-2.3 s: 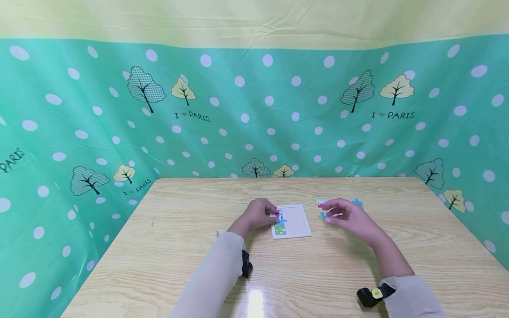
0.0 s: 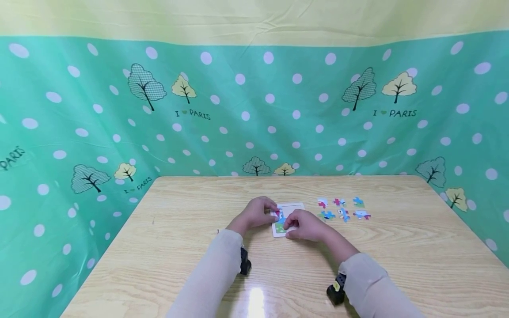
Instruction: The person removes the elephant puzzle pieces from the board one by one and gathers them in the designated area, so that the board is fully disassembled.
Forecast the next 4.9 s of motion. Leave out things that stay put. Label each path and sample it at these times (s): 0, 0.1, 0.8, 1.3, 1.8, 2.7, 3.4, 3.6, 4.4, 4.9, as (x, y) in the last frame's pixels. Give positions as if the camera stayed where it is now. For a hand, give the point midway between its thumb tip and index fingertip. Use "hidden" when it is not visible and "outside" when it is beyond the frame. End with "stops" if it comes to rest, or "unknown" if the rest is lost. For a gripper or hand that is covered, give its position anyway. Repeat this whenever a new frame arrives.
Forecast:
green puzzle piece: (280, 228) (280, 228) (280, 228) (284, 226) (290, 220) (307, 219) (322, 223) (325, 224) (331, 232) (332, 233)
right hand: (283, 234) (283, 234) (283, 232) (287, 229) (294, 224) (312, 224) (326, 227) (330, 229) (335, 234) (335, 235)

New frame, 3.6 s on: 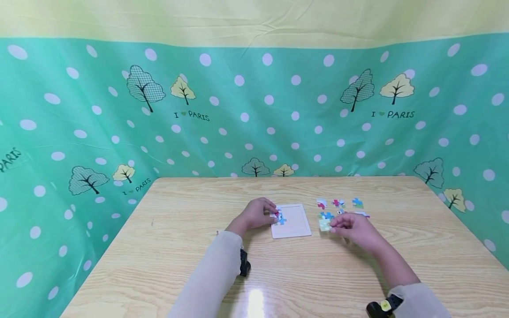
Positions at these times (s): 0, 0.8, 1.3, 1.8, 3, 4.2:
green puzzle piece: (324, 225) (330, 232) stops
right hand: (329, 230) (335, 235) (334, 236) (333, 231) (318, 224) (286, 218)

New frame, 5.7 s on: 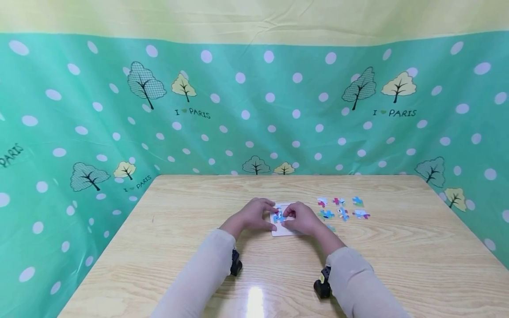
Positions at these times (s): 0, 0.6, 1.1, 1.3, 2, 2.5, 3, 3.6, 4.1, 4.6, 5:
blue and white puzzle piece: (279, 219) (279, 219) (279, 219) (279, 219) (281, 217) (286, 217) (293, 214) (300, 215) (313, 213) (327, 212) (337, 214)
right hand: (281, 222) (281, 222) (281, 221) (280, 220) (282, 220) (290, 218) (294, 217) (303, 217) (315, 216) (330, 217) (341, 218)

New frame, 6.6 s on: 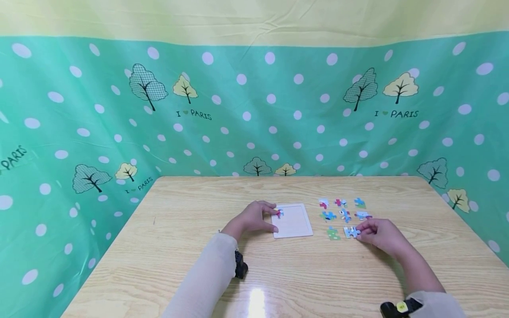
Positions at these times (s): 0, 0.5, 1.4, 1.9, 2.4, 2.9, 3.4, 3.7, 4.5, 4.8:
right hand: (357, 236) (356, 231) (335, 215) (325, 212) (313, 209) (306, 206) (296, 204) (293, 204) (283, 214) (281, 216)

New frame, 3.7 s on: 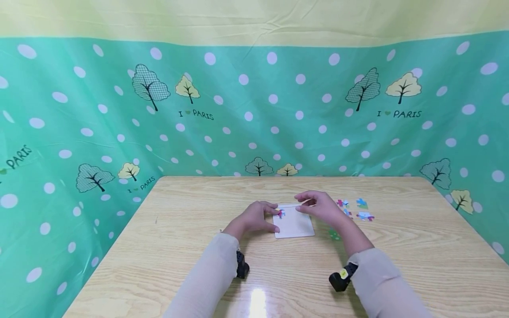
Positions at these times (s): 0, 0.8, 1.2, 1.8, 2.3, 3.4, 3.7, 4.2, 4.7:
pink and yellow puzzle piece: (281, 213) (281, 213) (281, 213) (281, 214) (284, 215) (292, 215) (293, 215) (299, 217) (312, 218)
right hand: (294, 204) (284, 214) (283, 216) (283, 217) (286, 216) (294, 217) (296, 219) (302, 221) (315, 222)

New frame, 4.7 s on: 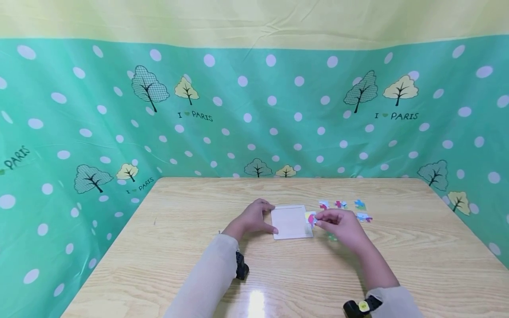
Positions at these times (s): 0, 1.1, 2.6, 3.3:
pink and yellow puzzle piece: (311, 219) (352, 222) (372, 231) hidden
right hand: (314, 223) (356, 226) (377, 234) unknown

